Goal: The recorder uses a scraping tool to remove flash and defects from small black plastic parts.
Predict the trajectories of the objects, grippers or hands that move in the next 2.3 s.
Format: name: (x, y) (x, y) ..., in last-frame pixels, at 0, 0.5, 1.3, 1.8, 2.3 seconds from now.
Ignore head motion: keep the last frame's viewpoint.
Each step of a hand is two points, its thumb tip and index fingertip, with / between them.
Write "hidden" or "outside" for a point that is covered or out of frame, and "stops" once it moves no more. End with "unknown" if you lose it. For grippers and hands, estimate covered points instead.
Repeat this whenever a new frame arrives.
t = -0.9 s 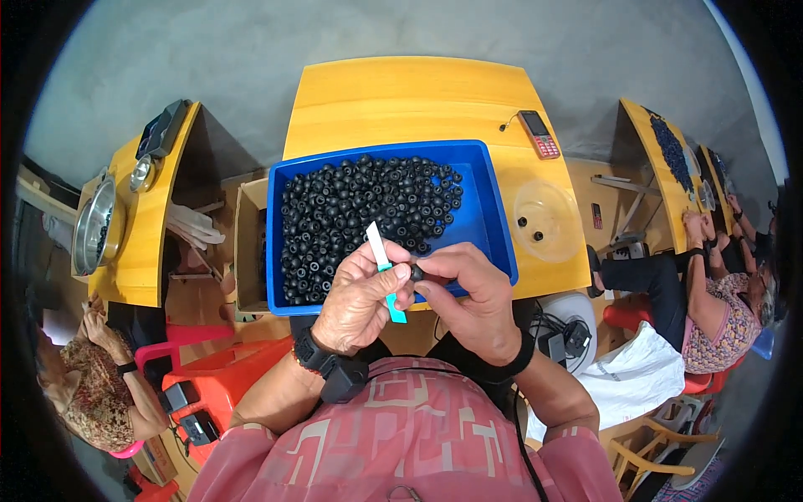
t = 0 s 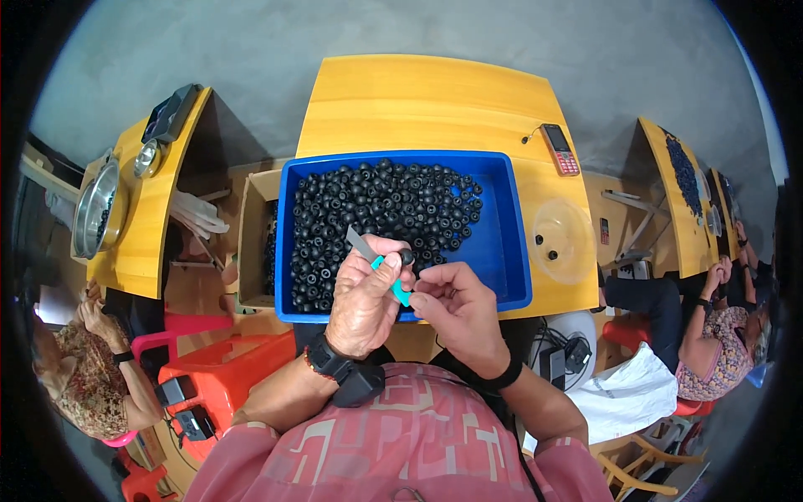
teal-handled scraping knife: (380, 266) (379, 272) (425, 308) (428, 288) (411, 296)
small black plastic ball: (405, 256) (389, 246) (366, 248) (378, 269) (384, 275)
left hand: (392, 257)/(396, 251) (377, 245)/(379, 234) (351, 252)/(358, 241) (363, 268)/(368, 262) (366, 272)/(375, 267)
right hand: (414, 299)/(424, 280) (401, 310)/(407, 270) (426, 330)/(416, 311) (422, 298)/(415, 283) (408, 303)/(403, 292)

